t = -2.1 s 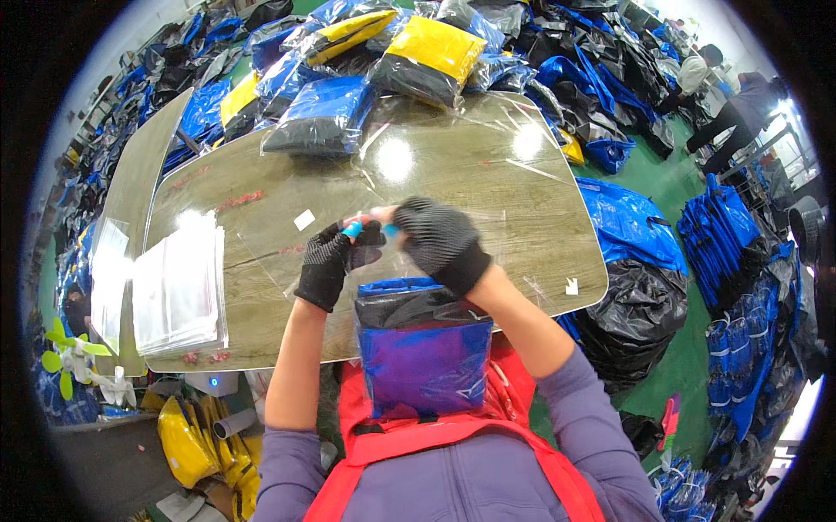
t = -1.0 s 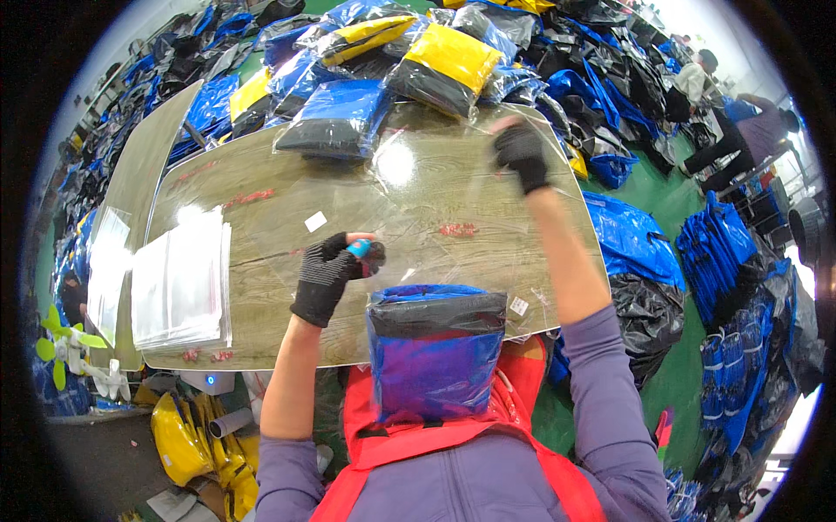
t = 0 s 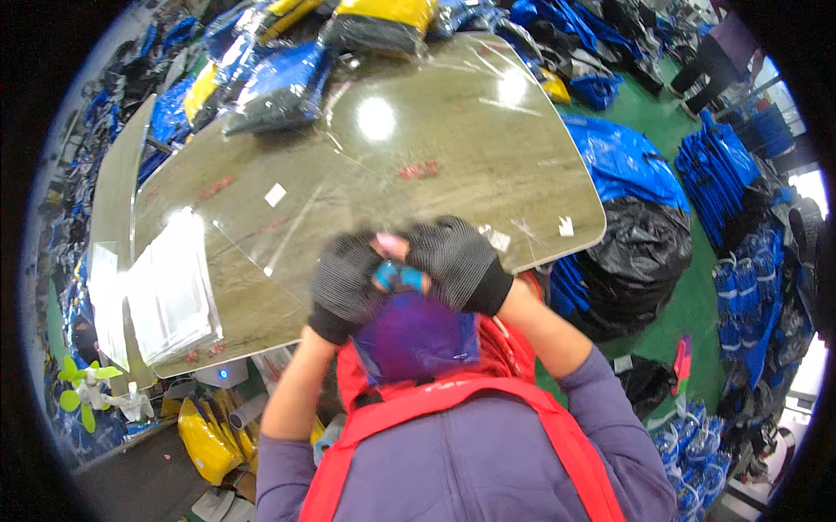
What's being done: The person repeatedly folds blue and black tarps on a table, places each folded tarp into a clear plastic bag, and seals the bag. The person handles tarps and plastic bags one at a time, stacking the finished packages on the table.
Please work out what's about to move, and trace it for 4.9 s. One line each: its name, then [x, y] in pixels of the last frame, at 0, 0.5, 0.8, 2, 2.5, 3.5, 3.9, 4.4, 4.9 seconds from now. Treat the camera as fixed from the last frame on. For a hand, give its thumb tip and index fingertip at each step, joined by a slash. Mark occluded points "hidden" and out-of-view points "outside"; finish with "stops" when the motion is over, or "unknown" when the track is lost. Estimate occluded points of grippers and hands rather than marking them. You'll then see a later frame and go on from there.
folded blue and black tarp in clear bag: [415, 320] [273, 85] outside stops
blue and black tarp: [632, 202] [632, 202] [632, 202] [711, 132] [454, 216] [402, 208] [376, 172] [373, 197] [393, 206]
clear plastic bag with white label: [272, 219] [270, 245] [260, 235] [304, 185] hidden hidden hidden hidden hidden
left hand: [378, 280]/[384, 250] [262, 256]/[241, 237] [275, 259]/[243, 236] [374, 154]/[407, 158] [250, 216]/[257, 177] [422, 229]/[401, 169] [490, 238]/[482, 195] [210, 223]/[219, 220] [258, 197]/[231, 171]
right hand: [425, 278]/[398, 249] [414, 30]/[391, 32] [474, 77]/[485, 64] [723, 224]/[733, 203] [614, 191]/[636, 183] [516, 102]/[534, 62] [454, 12]/outside [553, 134]/[575, 139] [590, 158]/[628, 160]

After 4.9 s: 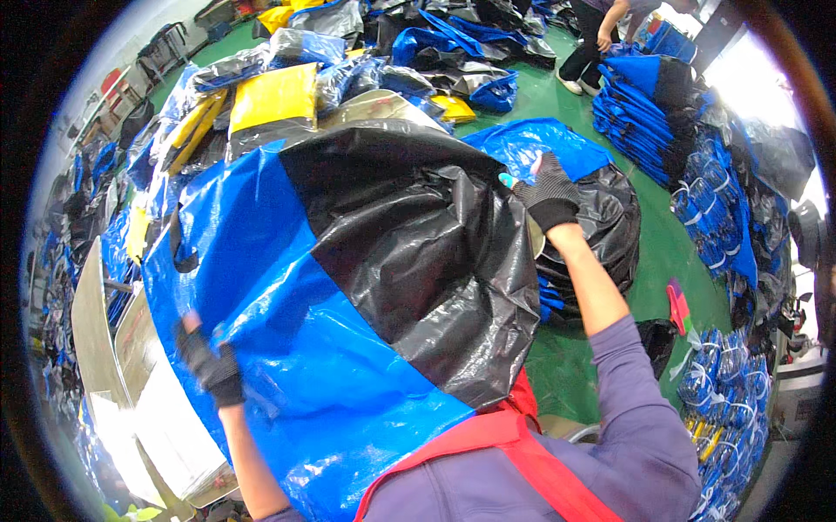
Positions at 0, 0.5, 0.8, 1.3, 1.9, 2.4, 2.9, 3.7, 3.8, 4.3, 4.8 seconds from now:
blue and black tarp: [340, 300] [361, 294] [352, 295] [340, 290] [343, 313] [364, 331] [367, 321] [380, 288] [365, 290] [325, 327] [363, 313]
left hand: [221, 330]/[189, 314] [442, 274]/[429, 234] [447, 280]/[438, 240] [357, 287]/[343, 254] [320, 268]/[316, 246] [177, 310]/[171, 304] [294, 270]/[280, 236] [448, 267]/[452, 241] [403, 305]/[407, 279] [241, 473]/[237, 466] [213, 401]/[198, 397]
right hand: [504, 177]/[541, 159] [505, 222]/[515, 177] [437, 204]/[422, 165] [411, 188]/[416, 175] [373, 233]/[341, 222] [381, 241]/[387, 230] [401, 234]/[396, 185] [464, 247]/[474, 242] [434, 238]/[449, 236] [455, 226]/[465, 221] [464, 242]/[465, 231]

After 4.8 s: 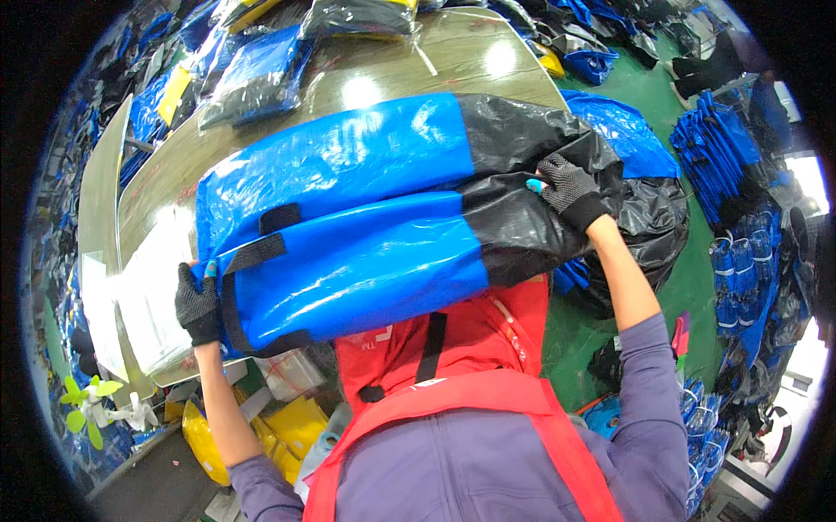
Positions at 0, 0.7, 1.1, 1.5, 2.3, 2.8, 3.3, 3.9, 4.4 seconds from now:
blue and black tarp: [405, 215] [417, 200] [437, 200] [436, 199] [384, 205] [391, 184] [409, 191] [420, 194] [433, 195]
left hand: [206, 273]/[191, 266] [431, 215]/[430, 147] [454, 199]/[463, 164] [449, 227]/[474, 206] [188, 315]/[186, 283] [226, 282]/[188, 253] [213, 212]/[207, 220] [292, 218]/[273, 182] [446, 214]/[441, 164]
right hand: [530, 183]/[533, 173] [525, 179]/[526, 169] [556, 169]/[571, 132] [530, 175]/[541, 169] [499, 139]/[518, 140] [500, 123]/[521, 133] [518, 134]/[529, 142] [433, 191]/[425, 148] [532, 175]/[525, 141]

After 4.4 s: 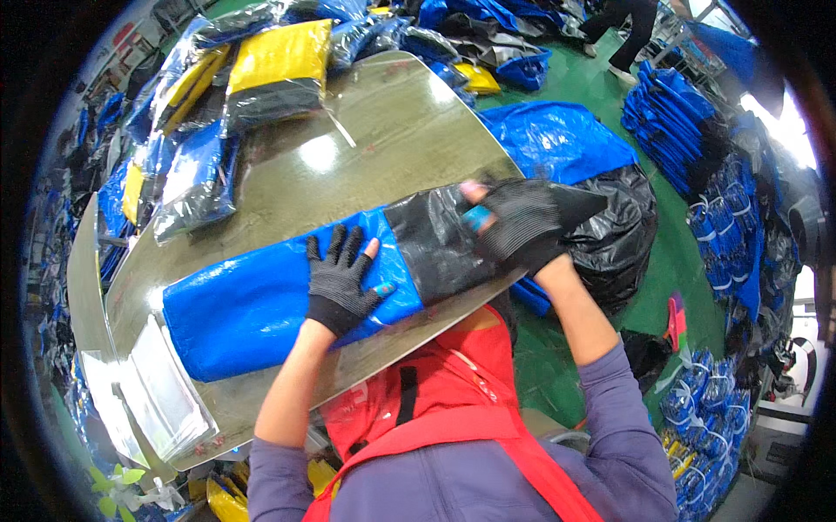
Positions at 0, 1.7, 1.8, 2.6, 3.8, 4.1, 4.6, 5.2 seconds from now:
blue and black tarp: [372, 271] [317, 332] [314, 333] [301, 316] [371, 254] [387, 267] [391, 285] [385, 262]
left hand: [390, 284]/[375, 236] [350, 310]/[328, 268] [351, 309]/[327, 267] [200, 393]/[206, 381] [450, 318]/[476, 291] [455, 309]/[475, 287] [407, 262]/[406, 222] [332, 278]/[351, 263]
right hand: [464, 228]/[451, 193] [341, 323]/[326, 264] [332, 313]/[327, 250] [285, 319]/[271, 280] [342, 315]/[330, 301] [355, 341]/[342, 306] [403, 223]/[390, 201] [463, 313]/[439, 234]

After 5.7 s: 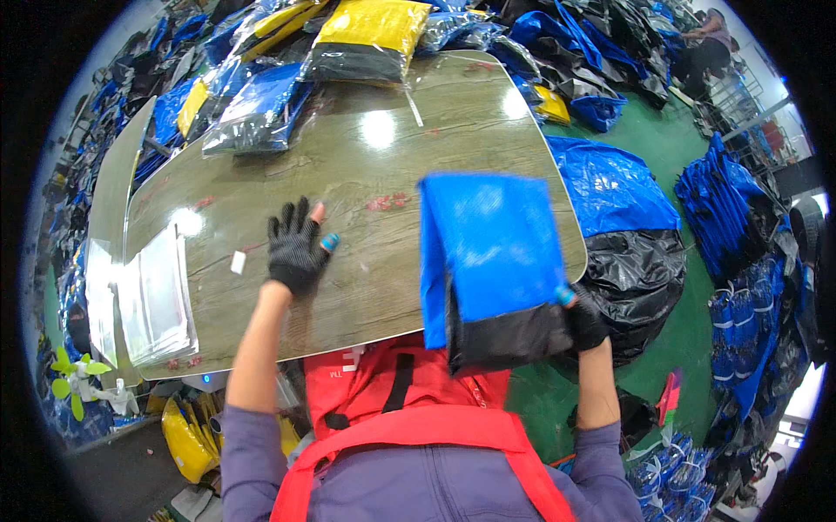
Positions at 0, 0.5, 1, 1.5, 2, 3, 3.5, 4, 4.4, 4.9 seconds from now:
blue and black tarp: [494, 268] [483, 288] [444, 268] [343, 345] [343, 340] [361, 346] [381, 342] [366, 348] [393, 333] [384, 343]
clear plastic bag with white label: [281, 268] [282, 269] [273, 266] [265, 252] [282, 234] [343, 264] [351, 246] [353, 286] [369, 268] [365, 286]
left hand: [336, 235]/[320, 202] [434, 306]/[435, 251] [323, 259]/[317, 257] [304, 298]/[300, 292] [305, 319]/[287, 292] [304, 357]/[313, 345] [313, 344]/[313, 341] [322, 410]/[317, 340] [355, 376]/[359, 362] [355, 408]/[352, 371]
right hand: [550, 287]/[544, 272] [535, 311]/[531, 290] [494, 255]/[488, 236] [384, 231]/[377, 241] [387, 260]/[384, 263] [395, 378]/[406, 332] [423, 361]/[432, 345] [416, 400]/[418, 329] [434, 354]/[436, 339] [423, 411]/[427, 350]

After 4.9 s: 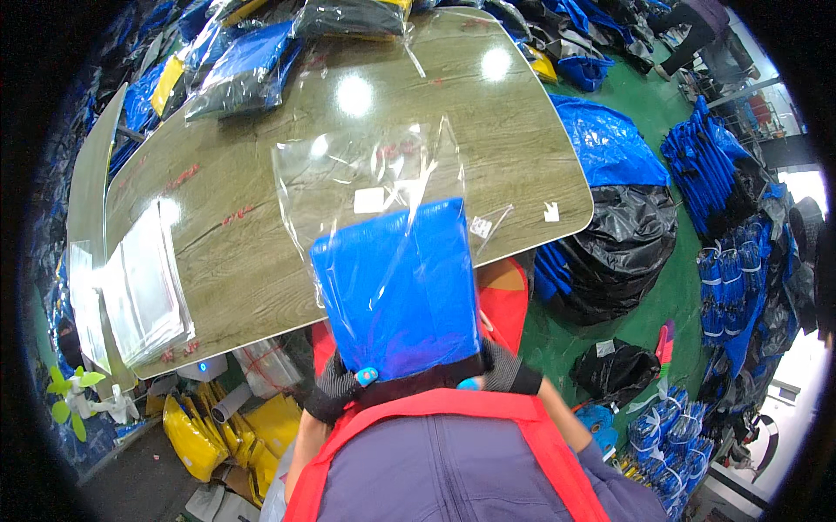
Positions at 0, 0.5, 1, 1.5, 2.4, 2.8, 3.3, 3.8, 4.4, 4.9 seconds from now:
blue and black tarp: [401, 298] [384, 299] [380, 301] [388, 299] [360, 291] [385, 313] [387, 304] [388, 302] [409, 271] [377, 301]
clear plastic bag with white label: [381, 235] [370, 243] [375, 265] [384, 284] [360, 299] [386, 317] [387, 304] [388, 302] [410, 217] [375, 280]
left hand: [375, 373]/[364, 333] [356, 340]/[347, 301] [324, 327]/[324, 295] [360, 343]/[346, 298] [289, 263]/[259, 204] [309, 282]/[291, 243] [305, 271]/[298, 255] [294, 241]/[296, 241] [311, 155]/[323, 117] [312, 234]/[306, 226]
right hand: [455, 364]/[447, 301] [439, 306]/[433, 264] [439, 316]/[429, 283] [439, 293]/[436, 256] [419, 241]/[417, 178] [428, 224]/[418, 221] [422, 215]/[418, 210] [439, 203]/[432, 199] [341, 161]/[330, 171] [407, 187]/[407, 193]

